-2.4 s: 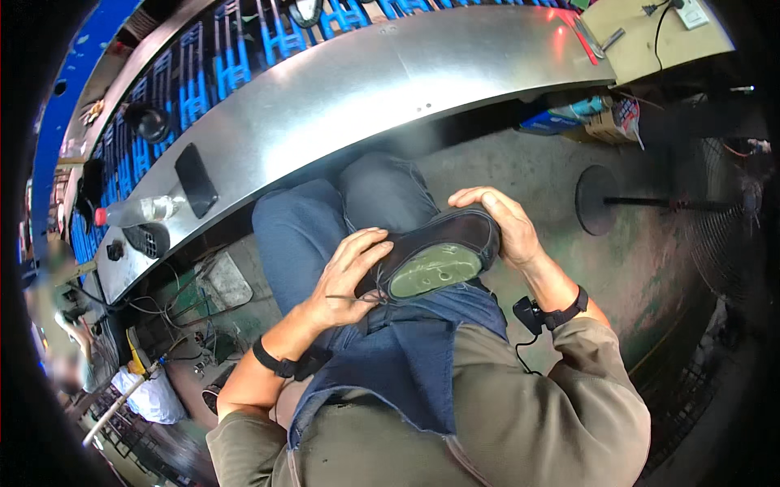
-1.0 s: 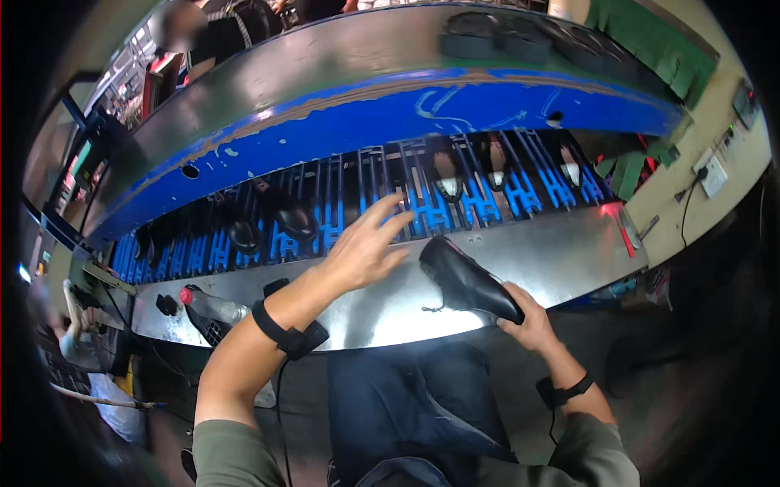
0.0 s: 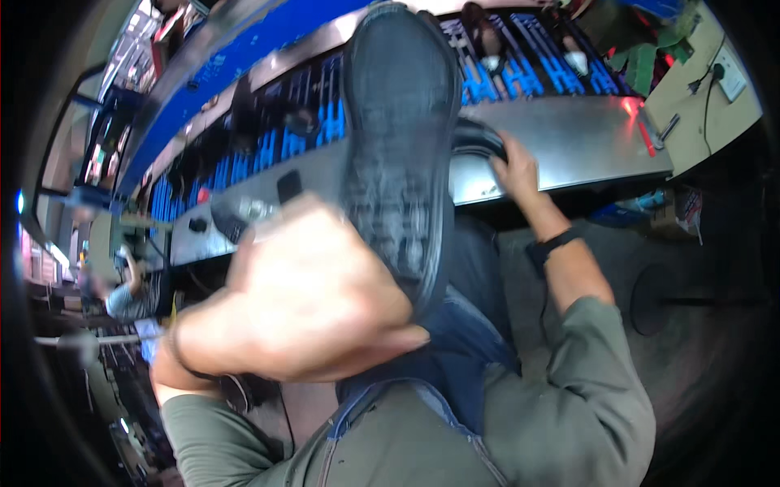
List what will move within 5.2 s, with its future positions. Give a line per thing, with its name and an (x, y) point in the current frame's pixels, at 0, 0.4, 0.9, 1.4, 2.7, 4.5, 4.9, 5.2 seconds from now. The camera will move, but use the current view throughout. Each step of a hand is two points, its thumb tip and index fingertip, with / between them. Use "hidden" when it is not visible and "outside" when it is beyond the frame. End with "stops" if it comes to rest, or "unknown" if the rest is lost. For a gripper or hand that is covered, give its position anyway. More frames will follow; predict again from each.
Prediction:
black leather shoe on green last: (475, 139) (458, 252) (467, 307) (364, 330) (373, 352) (326, 309) (399, 265) (383, 247)
black rubber sole: (397, 158) (335, 289) (342, 293) (301, 304) (348, 308) (365, 377) (390, 327) (392, 290)
left hand: (416, 315)/(407, 296) (382, 337)/(376, 334) (296, 243)/(314, 234) (267, 276)/(326, 265) (308, 335)/(342, 297) (311, 287)/(329, 272) (397, 330)/(375, 304) (389, 280)/(372, 253)
right hand: (493, 159)/(501, 132) (446, 202)/(450, 160) (497, 293)/(452, 310) (402, 326)/(389, 303) (406, 340)/(389, 323) (316, 340)/(262, 307) (387, 269)/(391, 227) (403, 260)/(403, 229)

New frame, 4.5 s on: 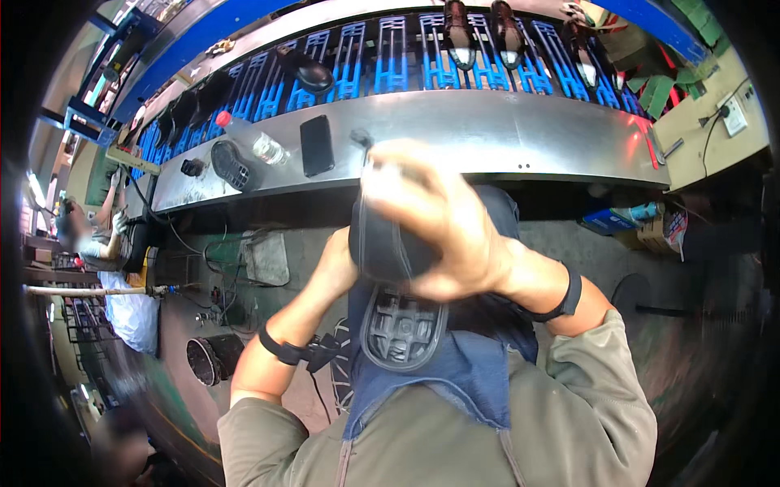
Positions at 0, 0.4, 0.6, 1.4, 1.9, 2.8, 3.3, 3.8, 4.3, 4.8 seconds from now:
black leather shoe on green last: (390, 231) (425, 206) (418, 171) (445, 169) (456, 224) (449, 204) (434, 219) (494, 251) (492, 176) (339, 72)
black rubber sole: (403, 326) (438, 269) (434, 235) (447, 211) hidden hidden hidden (489, 230) hidden hidden
black leather shoe on green last: (458, 33) (458, 33) (458, 33) (458, 33) (458, 33) (458, 33) (458, 33) (458, 33) (458, 33) (436, 49)
left hand: (358, 215)/(375, 205) (440, 276)/(428, 241) (431, 226)/(413, 197) (442, 209)/(441, 180) (398, 247)/(400, 149) (448, 195)/(429, 167) (432, 217)/(413, 195) (440, 283)/(450, 243) (478, 230)/(473, 184) (340, 72)/(305, 63)
right hand: (386, 260)/(367, 187) (423, 219)/(428, 179) (455, 203)/(452, 176) (454, 186)/(440, 167) (538, 214)/(480, 146) (453, 191)/(455, 164) (443, 218)/(458, 188) (553, 246)/(531, 243) (556, 169)/(530, 178) (422, 69)/(433, 43)

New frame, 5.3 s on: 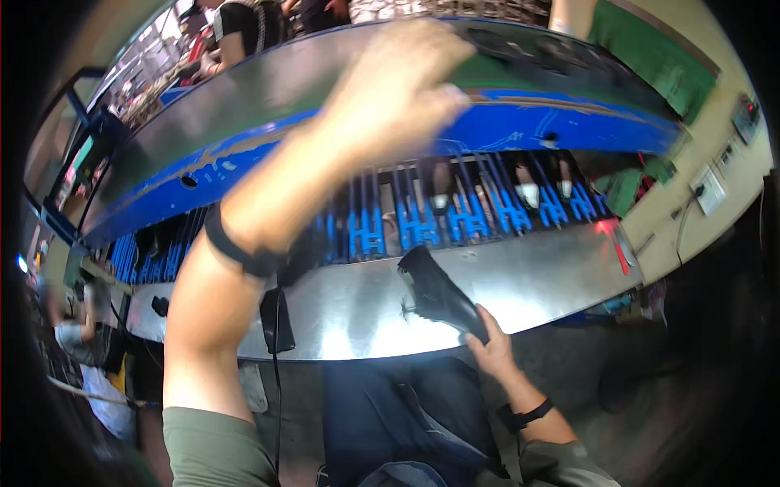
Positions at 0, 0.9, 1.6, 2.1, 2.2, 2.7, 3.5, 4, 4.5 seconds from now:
black leather shoe on green last: (281, 245) (263, 255) stops
black leather shoe on green last: (441, 296) (462, 469) (439, 455) outside outside outside (422, 480) outside (418, 479)
black rubber sole: hidden (364, 436) (355, 460) (373, 467) (374, 467) (378, 468) (384, 419) hidden hidden
left hand: (439, 113)/(441, 58) (365, 441)/(353, 431) (278, 416)/(334, 408) (345, 461)/(400, 446) (347, 463)/(401, 447) (353, 469)/(404, 451) (422, 477)/(380, 430) (375, 464)/(387, 416) (376, 414)/(389, 387)
right hand: (465, 336)/(476, 303) (466, 400)/(468, 373) (474, 423)/(437, 427) (450, 480)/(413, 467) (449, 480)/(413, 467) (448, 478)/(415, 468) (445, 457)/(420, 447) (395, 470)/(404, 428) (440, 485)/outside

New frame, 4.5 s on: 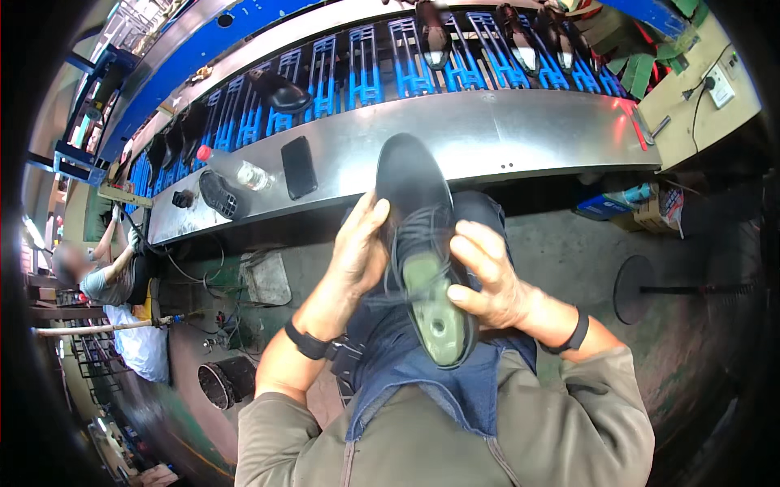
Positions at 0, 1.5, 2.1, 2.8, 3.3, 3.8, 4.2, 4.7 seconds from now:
black leather shoe on green last: (422, 250) (418, 189) (438, 253) (423, 234) (419, 235) (392, 236) (488, 247) (310, 101)
black leather shoe on green last: (431, 33) (431, 33) (431, 33) (431, 33) (431, 33) (431, 33) (431, 33) (388, 64)
left hand: (383, 203)/(399, 185) (422, 218)/(373, 182) (397, 267)/(366, 179) (425, 226)/(397, 185) (425, 216)/(398, 181) (379, 216)/(372, 200) (480, 279)/(484, 227) (294, 77)/(289, 83)
right hand: (449, 305)/(444, 287) (400, 182)/(391, 198) (461, 174)/(446, 165) (424, 210)/(418, 177) (418, 206)/(412, 169) (462, 236)/(458, 201) (556, 228)/(536, 233) (393, 66)/(415, 50)

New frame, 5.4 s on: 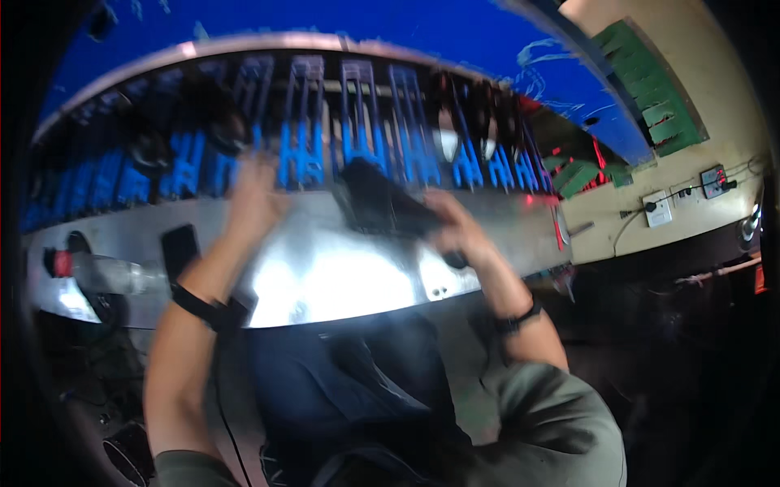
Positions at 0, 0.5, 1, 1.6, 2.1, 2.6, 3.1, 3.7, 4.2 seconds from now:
black leather shoe on green last: (390, 209) (452, 257) (462, 228) (482, 275) (502, 478) (466, 452) outside outside outside
black rubber sole: hidden (672, 83) (609, 68) (573, 318) (346, 423) (327, 446) (444, 486) outside (442, 467)
left hand: (277, 193)/(273, 155) (625, 164)/(648, 140) (589, 63)/(605, 45) (503, 450)/(512, 454) (310, 381)/(284, 372) (250, 407)/(274, 358) (379, 478)/(429, 425) outside/(431, 431) outside/(438, 436)
right hand: (429, 238)/(427, 193) (425, 274)/(447, 251) (421, 271)/(440, 248) (430, 271)/(444, 246) (495, 362)/(498, 335) (471, 387)/(417, 393) (448, 439)/(402, 431) (449, 438)/(400, 431) (452, 441)/(403, 437)

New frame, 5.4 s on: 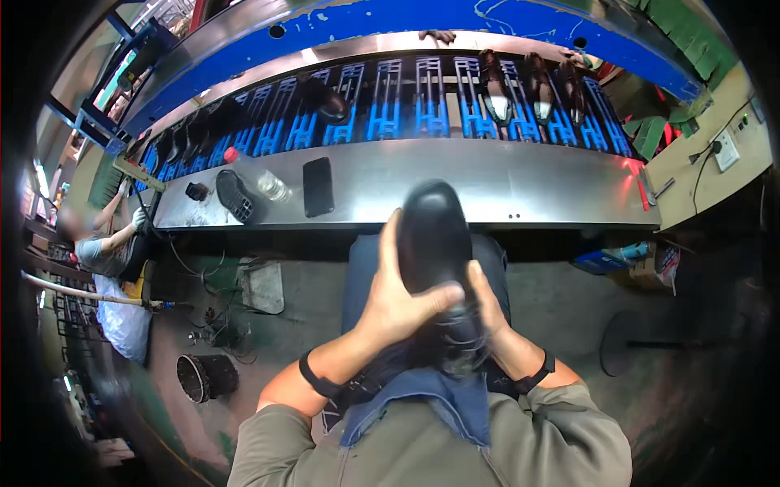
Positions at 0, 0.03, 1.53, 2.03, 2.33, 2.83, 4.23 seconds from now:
black leather shoe on green last: (439, 270) (426, 271) (375, 316) (373, 326) (379, 317) (406, 276) (434, 220)
black rubber sole: hidden hidden (413, 323) (403, 327) (401, 303) hidden (436, 251)
left hand: (454, 293)/(425, 224) (439, 275)/(413, 220) (363, 254)/(352, 213) (340, 241)/(347, 226) (334, 261)/(378, 251) (380, 223)/(403, 227) (435, 249)/(432, 222)
right hand: (462, 268)/(434, 268) (451, 270)/(431, 264) (382, 276)/(374, 245) (383, 326)/(380, 267) (422, 358)/(420, 312) (409, 326)/(385, 311) (450, 245)/(453, 214)

